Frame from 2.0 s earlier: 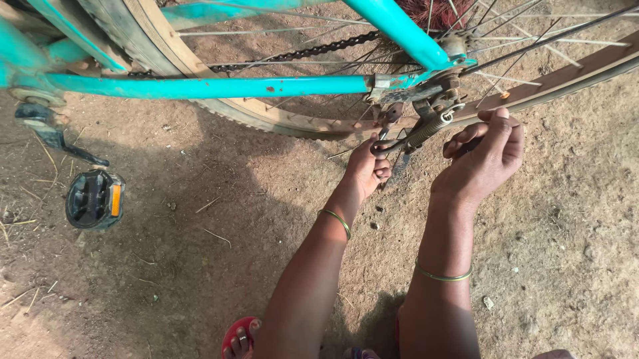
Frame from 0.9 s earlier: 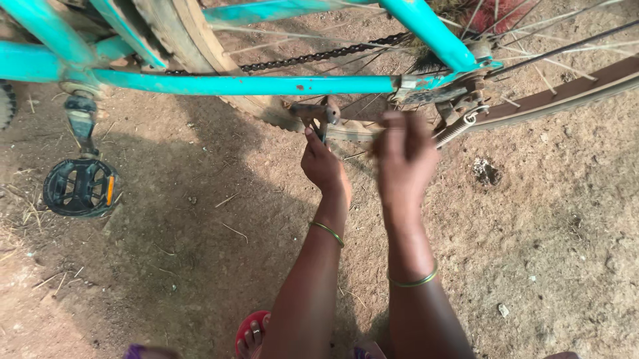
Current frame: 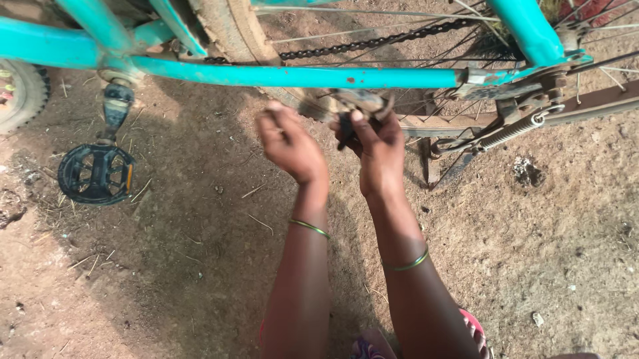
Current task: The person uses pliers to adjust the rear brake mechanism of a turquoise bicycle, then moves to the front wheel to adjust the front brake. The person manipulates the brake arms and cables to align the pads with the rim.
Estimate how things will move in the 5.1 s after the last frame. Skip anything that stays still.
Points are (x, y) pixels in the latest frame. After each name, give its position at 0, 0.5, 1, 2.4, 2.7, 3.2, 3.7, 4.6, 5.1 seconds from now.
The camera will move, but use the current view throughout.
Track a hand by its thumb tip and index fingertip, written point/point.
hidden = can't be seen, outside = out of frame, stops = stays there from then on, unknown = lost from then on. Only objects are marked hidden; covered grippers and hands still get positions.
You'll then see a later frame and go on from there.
rusty metal plier-like tool with black handle: (357, 110) (379, 114) (380, 125) (375, 128) (380, 125) (380, 128) (399, 139) (382, 136) (393, 136)
bicycle rear wheel with red hub brush: (564, 15) (555, 9) (550, 17) outside (544, 8) (561, 4) (547, 7) (535, 21) (536, 20)
left hand: (281, 105)/(295, 111) (297, 80)/(259, 78) (306, 95)/(271, 104) (320, 108)/(300, 103) (314, 103)/(278, 100) (303, 100)/(262, 102) (303, 111)/(260, 112) (306, 111)/(265, 113) (308, 111)/(269, 108)
right hand: (357, 114)/(359, 105) (386, 117)/(384, 121) (384, 126)/(382, 127) (372, 138)/(386, 133) (375, 134)/(406, 122) (369, 138)/(379, 137) (389, 148)/(395, 146) (367, 145)/(371, 147) (381, 147)/(392, 141)

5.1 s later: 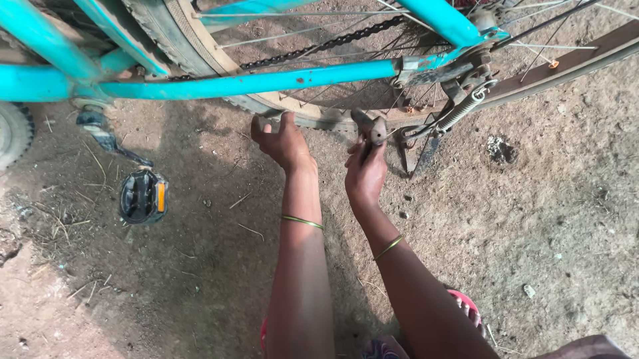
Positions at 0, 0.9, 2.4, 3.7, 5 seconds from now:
rusty metal plier-like tool with black handle: (371, 130) (364, 151) (386, 130) (378, 130) (380, 127)
bicycle rear wheel with red hub brush: (464, 8) outside outside (471, 5) outside
left hand: (288, 113)/(252, 114) (351, 113)/(301, 83) (360, 140)/(357, 115) (351, 150)/(356, 107) (339, 141)/(330, 101)
right hand: (361, 141)/(371, 135) (360, 159)/(353, 163) (379, 144)/(391, 141) (374, 150)/(390, 135) (373, 142)/(386, 132)

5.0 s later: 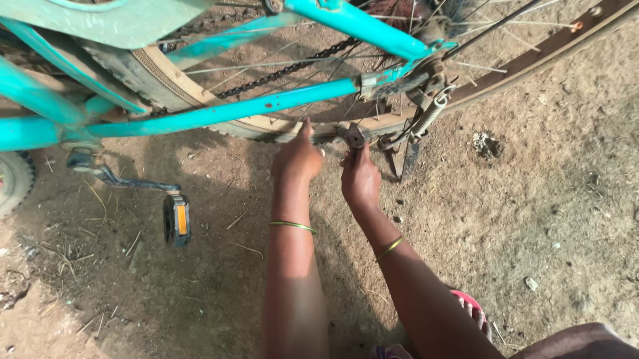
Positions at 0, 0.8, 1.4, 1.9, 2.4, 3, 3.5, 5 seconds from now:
rusty metal plier-like tool with black handle: (355, 139) (388, 139) (446, 129) (442, 124) (435, 114) (445, 110) (442, 96) (423, 116)
left hand: (315, 158)/(303, 120) (355, 191)/(355, 182) (358, 199)/(363, 191) (354, 175)/(351, 161) (370, 159)/(368, 143) (407, 165)/(410, 162) (431, 159)/(431, 151) (376, 127)/(370, 111)
right hand: (350, 154)/(362, 143) (371, 152)/(391, 133) (460, 137)/(449, 111) (448, 131)/(433, 104) (458, 129)/(451, 113) (450, 96)/(474, 107) (435, 90)/(463, 98) (452, 123)/(439, 125)

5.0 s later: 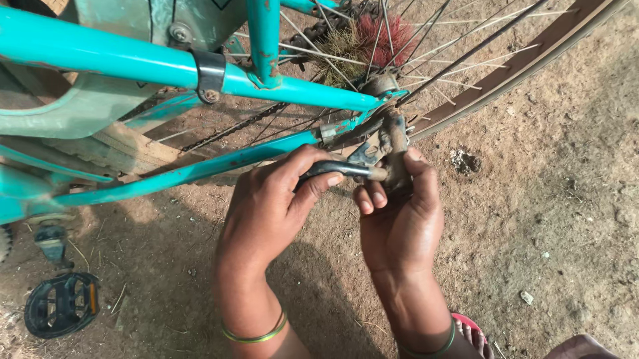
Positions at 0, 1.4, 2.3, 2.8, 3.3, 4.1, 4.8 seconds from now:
rusty metal plier-like tool with black handle: (387, 155) (395, 141) (452, 143) (275, 138) (326, 143) (349, 140) (355, 136)
bicycle rear wheel with red hub brush: (371, 48) (371, 48) (371, 48) (371, 48) (358, 55) (350, 67) (339, 67)
left hand: (340, 175)/(332, 157) (429, 192)/(431, 168) (451, 188)/(456, 185) (287, 141)/(284, 130) (312, 135)/(313, 126) (329, 147)/(324, 125) (336, 146)/(326, 124)
right hand: (418, 156)/(406, 158) (381, 143)/(406, 131) (472, 145)/(468, 131) (480, 63)/(491, 36) (474, 95)/(476, 86) (479, 69)/(467, 71) (438, 99)/(431, 104)

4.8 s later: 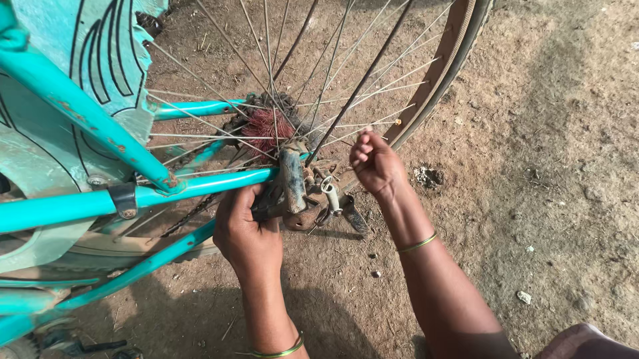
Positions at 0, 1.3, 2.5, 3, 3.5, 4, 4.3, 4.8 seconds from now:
right hand: (370, 129)/(364, 134) (319, 156)/(315, 154) (324, 155)/(320, 152) (340, 140)/(343, 151) (415, 145)/(409, 149) (350, 138)/(354, 131) (340, 146)/(351, 145) (337, 155)/(340, 158)

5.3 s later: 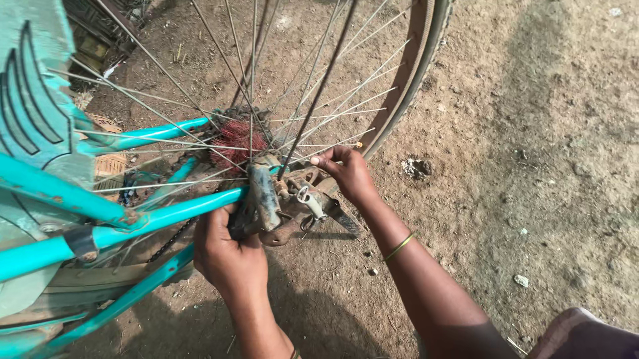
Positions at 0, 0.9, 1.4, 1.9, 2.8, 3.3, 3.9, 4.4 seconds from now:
rusty metal plier-like tool with black handle: (261, 202) (259, 202) (260, 205) (269, 199) (177, 264) (141, 283) outside outside
bicycle rear wheel with red hub brush: (240, 143) (239, 139) (241, 136) (239, 128) (239, 128) (239, 128) (239, 128) hidden
left hand: (251, 213)/(238, 208) (245, 213)/(235, 202) (249, 212)/(234, 203) (247, 221)/(236, 207) (183, 271)/(167, 262) (156, 298)/(114, 297) outside outside
right hand: (313, 162)/(321, 167) (313, 183)/(286, 169) (315, 184)/(293, 182) (332, 158)/(327, 153) (169, 335)/(185, 289) (138, 321)/(153, 278) outside outside

